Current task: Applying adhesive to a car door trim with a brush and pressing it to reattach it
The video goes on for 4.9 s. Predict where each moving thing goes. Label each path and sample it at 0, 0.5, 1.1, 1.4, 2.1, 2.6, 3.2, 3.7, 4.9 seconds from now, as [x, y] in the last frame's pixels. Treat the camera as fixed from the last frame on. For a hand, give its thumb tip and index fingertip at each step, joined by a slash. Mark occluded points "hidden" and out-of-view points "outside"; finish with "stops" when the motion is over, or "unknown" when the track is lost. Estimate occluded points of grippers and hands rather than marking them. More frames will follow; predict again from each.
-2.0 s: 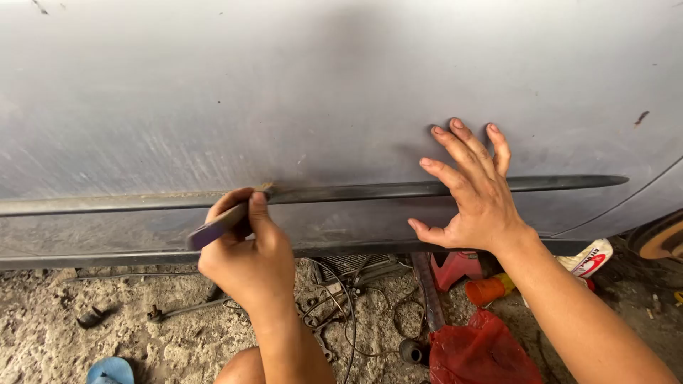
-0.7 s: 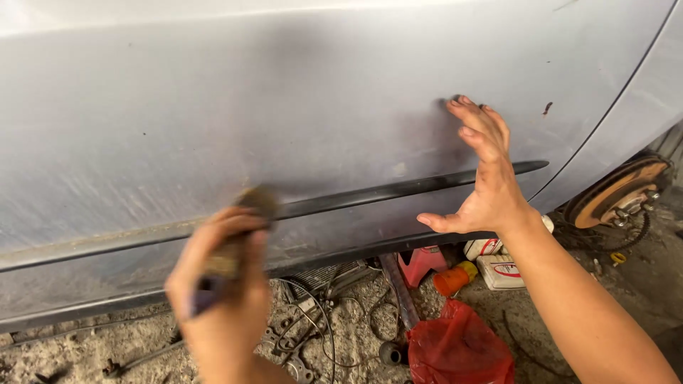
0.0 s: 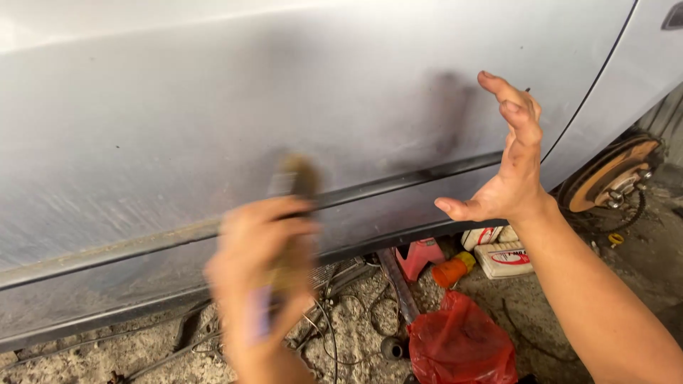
paintbrush with purple-tipped handle: [281, 243] [151, 261] [135, 265] [370, 179] [392, 139] [140, 150] [96, 120] outside [306, 189]
left hand: [304, 254]/[314, 227] [172, 247]/[175, 238] [160, 266]/[161, 257] [369, 206]/[380, 204] [386, 167]/[398, 168] [175, 147]/[181, 142] [143, 118]/[136, 128] [33, 161]/[24, 159] [312, 195]/[318, 147]
right hand: [438, 197]/[503, 107] [450, 194]/[513, 126] [416, 192]/[458, 114] [409, 187]/[445, 114] [397, 189]/[441, 111] [399, 179]/[466, 100] [429, 180]/[485, 126] [415, 182]/[466, 125] [298, 255]/[315, 178]

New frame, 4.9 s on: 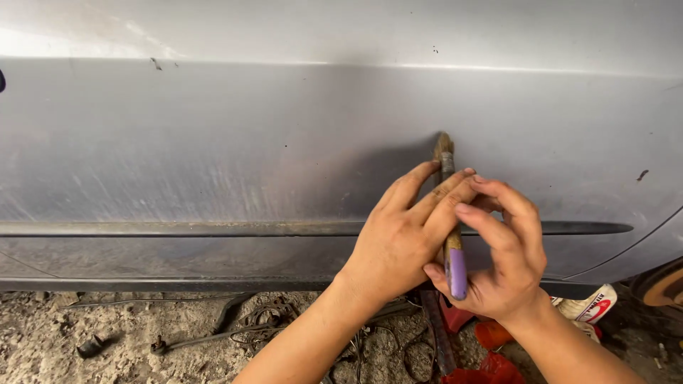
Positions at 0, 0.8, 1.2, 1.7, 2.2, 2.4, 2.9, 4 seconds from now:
paintbrush with purple-tipped handle: [451, 213] [468, 151] [488, 146] [408, 173] [349, 240] [446, 235] [446, 254] [373, 229]
left hand: [453, 219]/[472, 181] [216, 125]/[210, 97] [213, 134]/[185, 102] [189, 133]/[178, 104] [174, 136]/[164, 112] [180, 135]/[172, 111] [204, 135]/[194, 111] [213, 133]/[200, 107]
right hand: [431, 268]/[464, 205] [450, 159]/[451, 137] [488, 168]/[484, 152] [393, 208]/[389, 188] [344, 275]/[333, 259] [428, 253]/[426, 244] [437, 274]/[431, 265] [370, 230]/[369, 235]

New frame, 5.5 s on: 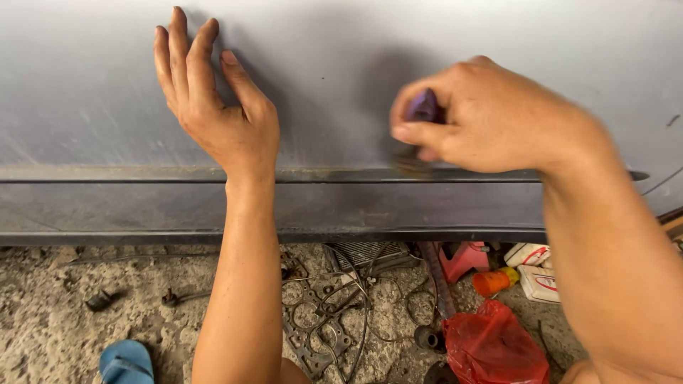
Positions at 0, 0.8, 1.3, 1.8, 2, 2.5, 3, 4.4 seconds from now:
paintbrush with purple-tipped handle: [418, 126] [345, 123] [330, 120] [552, 226] [440, 229] [400, 246] [353, 271] [344, 279]
left hand: [218, 56]/[212, 24] [153, 50]/[143, 18] [172, 48]/[165, 18] [389, 118]/[393, 92] [394, 169]/[428, 158] [415, 180]/[417, 165] [420, 171]/[415, 178] [436, 181]/[395, 199]
right hand: [398, 137]/[397, 143] [344, 140]/[359, 157] [317, 133]/[314, 135] [575, 256]/[573, 244] [434, 256]/[431, 247] [394, 276]/[393, 262] [353, 304]/[343, 286] [339, 284]/[341, 260]

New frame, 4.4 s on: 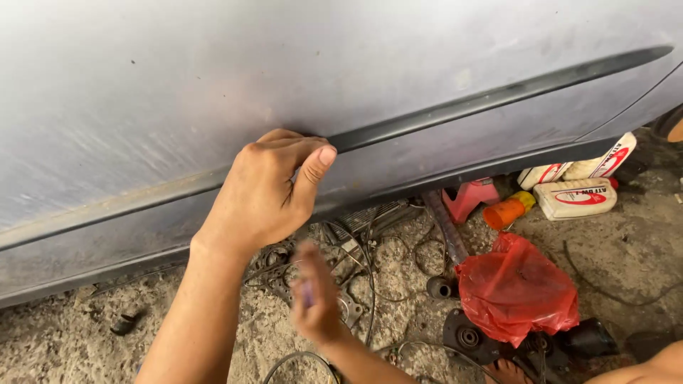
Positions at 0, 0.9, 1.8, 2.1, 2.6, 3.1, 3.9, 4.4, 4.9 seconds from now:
paintbrush with purple-tipped handle: [305, 272] [399, 223] [335, 219] [335, 219] [336, 212] [359, 212] [349, 216] [328, 226] [330, 225]
left hand: [333, 151]/[298, 185] [316, 154]/[296, 186] [316, 164]/[334, 151] [315, 162]/[334, 148] [315, 166]/[335, 151] [316, 169]/[334, 153] [314, 174]/[334, 158] stops
right hand: [302, 277]/[296, 253] [416, 243]/[411, 234] [333, 224]/[329, 224] [331, 228]/[329, 225] [335, 212]/[332, 211] [354, 215]/[348, 215] [344, 226]/[341, 223] [322, 230]/[326, 228] [326, 237]/[320, 236]

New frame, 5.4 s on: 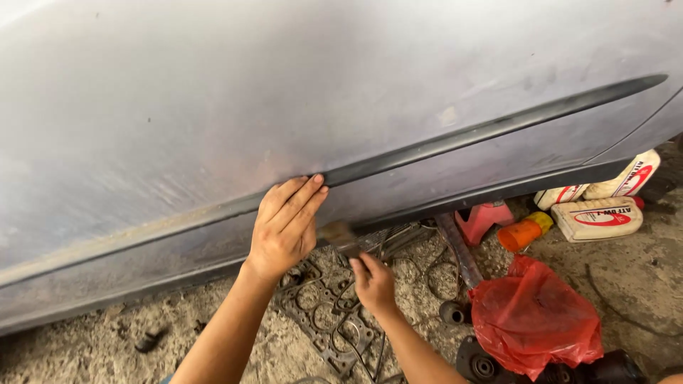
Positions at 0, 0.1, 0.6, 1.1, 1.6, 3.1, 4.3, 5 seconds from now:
paintbrush with purple-tipped handle: [354, 254] [396, 244] [391, 239] [387, 246] [453, 238] [441, 233] [422, 236] [424, 238]
left hand: [311, 203]/[329, 190] [310, 201]/[328, 190] [311, 200]/[328, 190] [313, 201]/[329, 190] [313, 200]/[328, 189] [344, 224]/[359, 207] stops
right hand: [353, 261]/[350, 258] [392, 253]/[387, 247] [385, 248]/[380, 245] [383, 254]/[382, 248] [443, 243]/[454, 237] [443, 243]/[452, 226] [424, 244]/[429, 231] [441, 255]/[438, 239]

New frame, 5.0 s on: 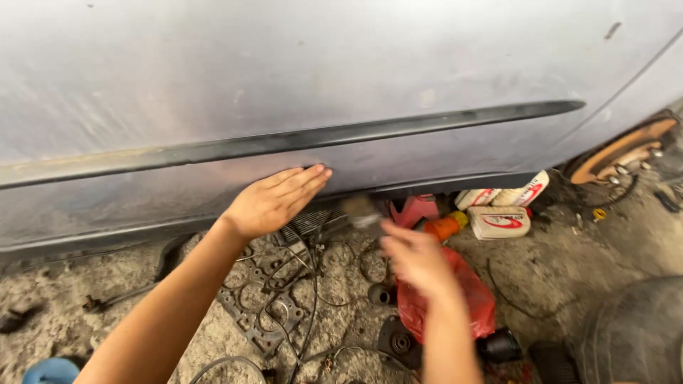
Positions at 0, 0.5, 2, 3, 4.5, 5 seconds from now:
paintbrush with purple-tipped handle: [377, 224] [470, 204] [498, 209] [322, 230] [426, 218] [439, 223]
left hand: [305, 195]/[323, 181] [307, 194]/[327, 179] [462, 201]/[478, 184] [274, 198]/[296, 178] [292, 208]/[316, 189] [290, 209]/[312, 190]
right hand: [391, 241]/[388, 226] [483, 207]/[479, 193] [494, 213]/[492, 210] [304, 244]/[326, 226] [413, 236]/[423, 219] [437, 235]/[444, 222]

